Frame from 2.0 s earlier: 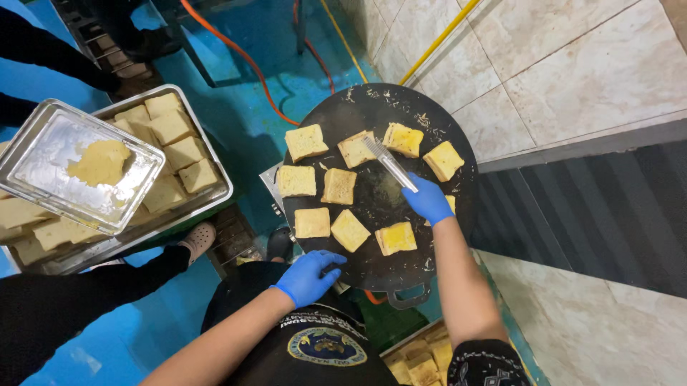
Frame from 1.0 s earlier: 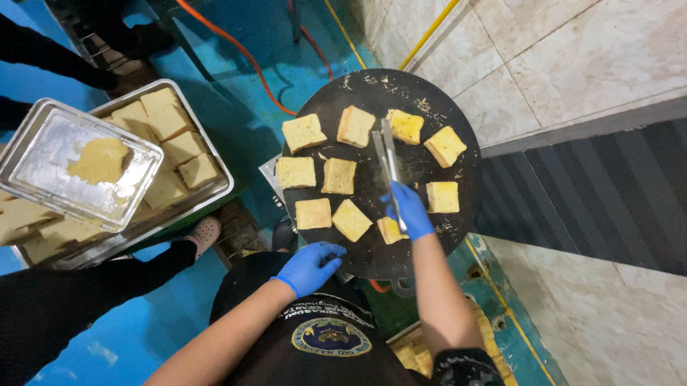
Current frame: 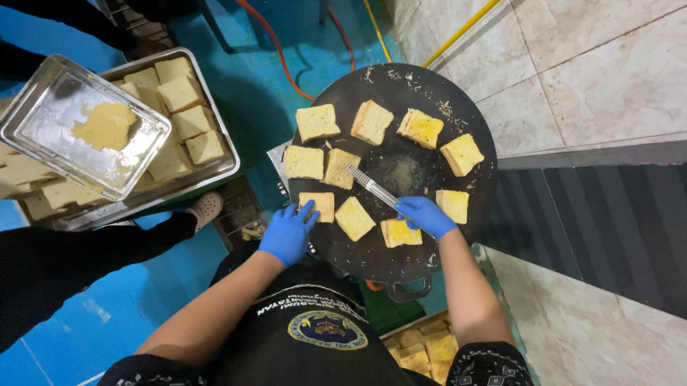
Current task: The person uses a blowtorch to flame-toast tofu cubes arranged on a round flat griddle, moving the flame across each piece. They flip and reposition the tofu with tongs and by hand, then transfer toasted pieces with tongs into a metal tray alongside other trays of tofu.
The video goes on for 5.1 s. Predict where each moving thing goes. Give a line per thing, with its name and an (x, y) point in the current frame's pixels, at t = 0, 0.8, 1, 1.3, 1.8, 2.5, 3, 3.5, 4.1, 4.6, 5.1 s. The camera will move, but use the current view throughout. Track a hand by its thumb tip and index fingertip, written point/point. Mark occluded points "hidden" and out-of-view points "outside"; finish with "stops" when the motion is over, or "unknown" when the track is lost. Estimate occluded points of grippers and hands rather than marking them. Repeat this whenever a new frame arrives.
metal tongs: (378, 191) (401, 196) (391, 189) (400, 197) (401, 197) (383, 220) (335, 263) (324, 251) (337, 369) outside outside
pale tofu square: (341, 168) (351, 173) (346, 169) (355, 170) (354, 174) (355, 168) stops
left hand: (305, 238)/(317, 212) (314, 255)/(317, 244) (315, 257)/(319, 245) (317, 260)/(321, 248) (307, 257)/(313, 248) (292, 260)/(298, 253) (307, 210)/(328, 182) (292, 171)/(316, 142) (258, 222)/(266, 218) (284, 238)/(285, 231) outside
right hand: (393, 203)/(389, 203) (427, 211)/(411, 186) (419, 206)/(403, 182) (424, 216)/(411, 189) (424, 219)/(415, 189) (373, 249)/(396, 230) (310, 295)/(321, 281) (282, 257)/(299, 254) (322, 326)/(327, 349) outside outside

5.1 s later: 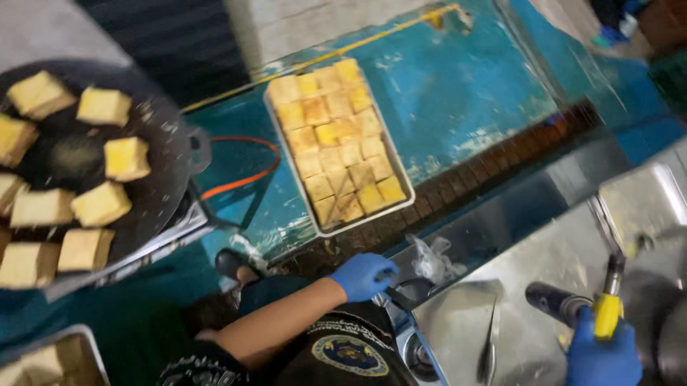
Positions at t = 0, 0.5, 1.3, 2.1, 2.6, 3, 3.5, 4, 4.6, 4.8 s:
blowtorch with yellow head and blue gas can: (585, 311) (385, 237) (358, 201) (357, 211) (321, 168) (287, 161) (270, 172) (272, 172) (283, 181) (281, 179)
pale tofu square: (85, 250) (85, 250) (85, 250) (85, 250) (85, 250) (85, 250) (147, 225) (143, 237) (89, 253) (89, 253)
left hand: (389, 283)/(395, 269) (389, 259)/(377, 206) (370, 224)/(336, 183) (360, 230)/(336, 187) (331, 185)/(286, 147) (272, 177)/(266, 171) (238, 220)/(192, 212) (235, 230)/(189, 226) (254, 256)/(248, 254) (246, 276)/(244, 274)
right hand: (579, 318)/(600, 331) (390, 235)/(391, 229) (371, 204)/(380, 205) (369, 214)/(381, 217) (339, 209)/(337, 181) (290, 193)/(279, 140) (276, 201)/(261, 150) (278, 201)/(262, 149) (284, 209)/(273, 157) (282, 208)/(272, 158)

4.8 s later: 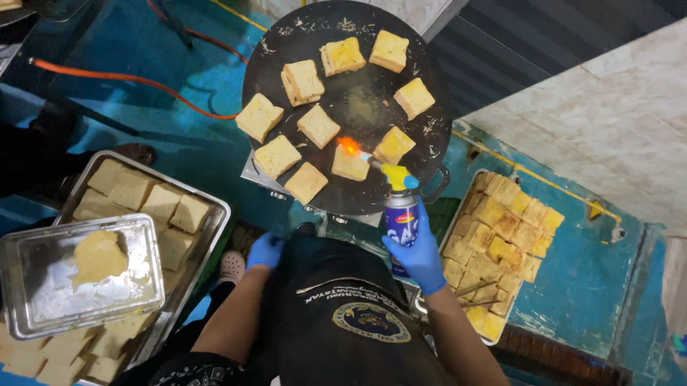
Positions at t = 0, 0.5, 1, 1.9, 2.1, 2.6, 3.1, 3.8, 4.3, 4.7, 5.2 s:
blowtorch with yellow head and blue gas can: (403, 218) (404, 227) (396, 238) (361, 237) (342, 230) (380, 235) (377, 236) (311, 196) (376, 199) (394, 198) (409, 193)
left hand: (285, 236)/(284, 233) (278, 241)/(275, 238) (285, 240)/(282, 240) (276, 243)/(274, 241) (270, 244)/(268, 243) (265, 243)/(262, 241) (264, 238)/(262, 237) (263, 241)/(263, 239) (267, 236)/(265, 234) stops
right hand: (385, 240)/(414, 200) (385, 247)/(416, 208) (380, 259)/(410, 223) (359, 260)/(377, 220) (345, 252)/(357, 213) (363, 256)/(392, 223) (361, 258)/(391, 223) (323, 225)/(327, 181) (364, 223)/(398, 188) (378, 219)/(414, 185) (388, 212)/(423, 181)

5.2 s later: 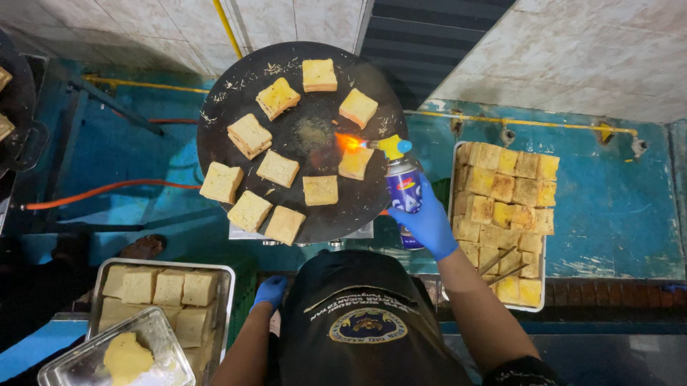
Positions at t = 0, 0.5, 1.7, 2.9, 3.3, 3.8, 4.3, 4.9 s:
blowtorch with yellow head and blue gas can: (404, 188) (404, 209) (403, 216) (395, 216) (409, 187) (412, 168) (403, 133) (414, 123)
left hand: (291, 272)/(290, 270) (290, 273)/(290, 273) (277, 269)/(276, 270) (282, 290)/(279, 291) (283, 293)/(280, 297) (293, 292)/(289, 294) stops
right hand: (390, 213)/(413, 172) (393, 234)/(414, 193) (390, 238)/(409, 203) (393, 237)/(398, 199) (405, 211)/(409, 176) (410, 192)/(415, 152) (401, 158)/(404, 116) (412, 150)/(415, 108)

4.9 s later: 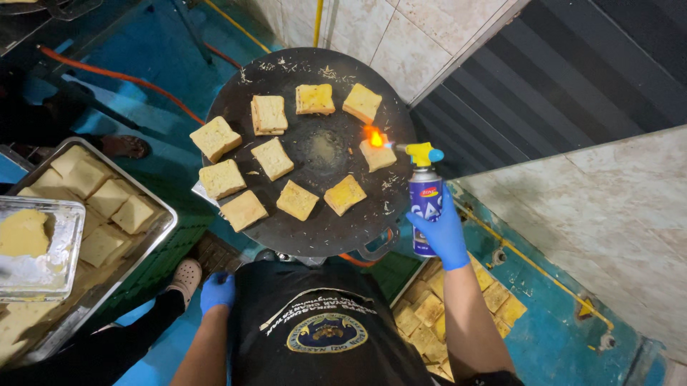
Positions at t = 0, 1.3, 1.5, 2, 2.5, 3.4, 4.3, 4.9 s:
blowtorch with yellow head and blue gas can: (426, 195) (402, 232) (373, 230) (342, 198) (404, 193) (424, 146) (433, 123) (381, 130)
left hand: (233, 269)/(227, 269) (221, 265)/(215, 263) (222, 263)/(216, 258) (210, 266)/(204, 264) (221, 273)/(213, 271) (231, 294)/(222, 294) (235, 292)/(224, 291) (298, 256)/(296, 242)
right hand: (410, 217)/(435, 183) (384, 248)/(414, 220) (365, 253)/(395, 215) (345, 225)/(359, 184) (387, 213)/(419, 177) (413, 169)/(432, 131) (419, 146)/(437, 109) (372, 153)/(386, 113)

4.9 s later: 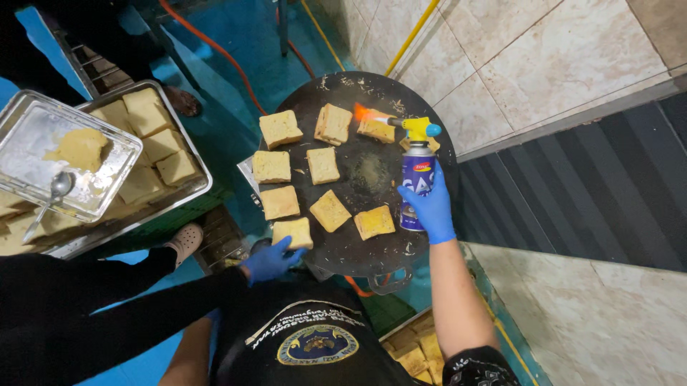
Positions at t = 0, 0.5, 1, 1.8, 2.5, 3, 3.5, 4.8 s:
blowtorch with yellow head and blue gas can: (418, 173) (412, 180) (399, 191) (382, 205) (371, 206) (368, 210) (393, 191) (404, 193)
left hand: (294, 261)/(297, 246) (217, 269)/(217, 264) (206, 268)/(199, 265) (185, 256)/(177, 248) (186, 237)/(181, 228) (202, 243)/(196, 233) (212, 247)/(204, 241) (225, 248)/(219, 242)
right hand: (402, 190)/(428, 159) (393, 192)/(424, 169) (379, 201)/(412, 182) (358, 208)/(394, 203) (354, 202)/(376, 202) (349, 216)/(378, 206) (373, 201)/(402, 184) (382, 207)/(412, 184)

